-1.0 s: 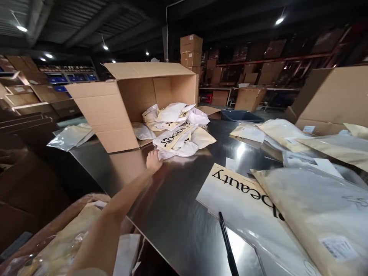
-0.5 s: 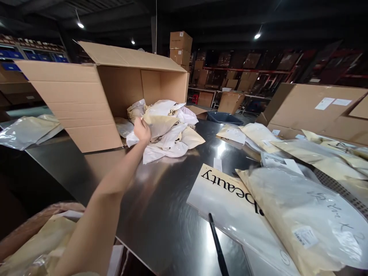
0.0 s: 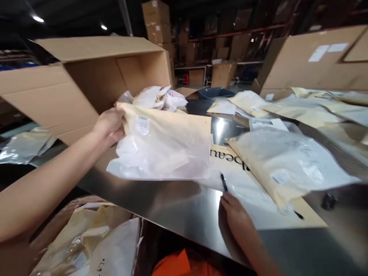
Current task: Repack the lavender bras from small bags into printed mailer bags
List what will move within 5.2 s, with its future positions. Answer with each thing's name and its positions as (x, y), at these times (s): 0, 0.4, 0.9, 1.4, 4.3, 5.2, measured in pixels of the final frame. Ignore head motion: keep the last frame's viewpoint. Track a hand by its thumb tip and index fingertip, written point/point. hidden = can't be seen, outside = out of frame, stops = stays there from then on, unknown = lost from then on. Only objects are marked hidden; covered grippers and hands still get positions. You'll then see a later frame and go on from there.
cream and white printed mailer bag: (164, 144) (184, 181) (179, 183) (191, 188) (167, 183) (167, 180)
lavender bra: (161, 156) (184, 187) (175, 188) (188, 193) hidden (223, 210)
black marker pen: (225, 186) (261, 191) stops
left hand: (124, 108)/(127, 112) (180, 197)/(175, 196) (212, 215)/(209, 232) (127, 202)/(124, 210) (171, 207)/(169, 198) (172, 212)/(176, 217)
right hand: (229, 203)/(218, 197) (230, 211)/(230, 216) (212, 213)/(216, 228) (241, 204)/(240, 215) unknown

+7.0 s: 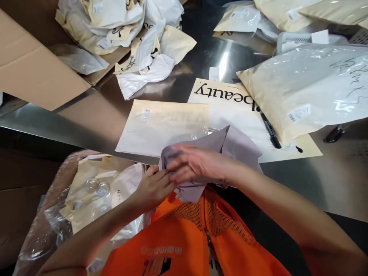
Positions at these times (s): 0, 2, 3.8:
lavender bra: (207, 157) (203, 161) (210, 139)
left hand: (171, 181)/(175, 182) (179, 183)/(184, 186) (159, 159)/(153, 143)
right hand: (185, 144)/(179, 133) (246, 181)/(225, 170) (281, 165)/(283, 163)

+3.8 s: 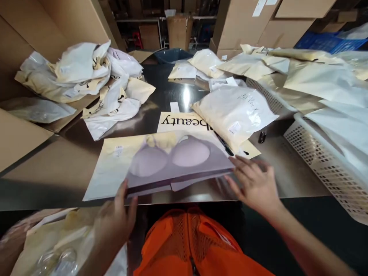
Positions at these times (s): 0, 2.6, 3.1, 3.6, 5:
cream and white printed mailer bag: (121, 163) hidden hidden (167, 154) (197, 148)
lavender bra: (175, 163) hidden hidden (231, 174) hidden

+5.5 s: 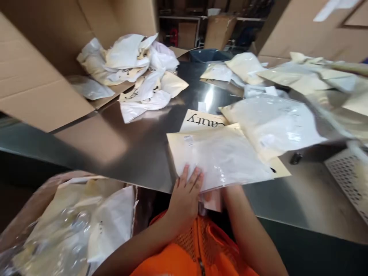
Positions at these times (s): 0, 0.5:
cream and white printed mailer bag: (219, 157) (210, 152)
left hand: (195, 193)/(205, 173) (183, 176)/(186, 159)

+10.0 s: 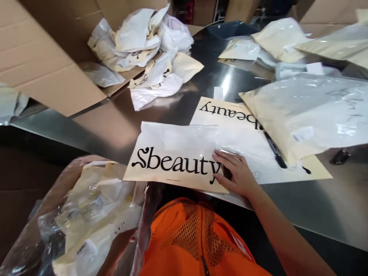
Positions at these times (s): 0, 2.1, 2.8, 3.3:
cream and white printed mailer bag: (178, 156) (312, 188) hidden hidden
right hand: (216, 173)/(213, 156) (347, 141)/(313, 152) outside (245, 187)/(247, 176)

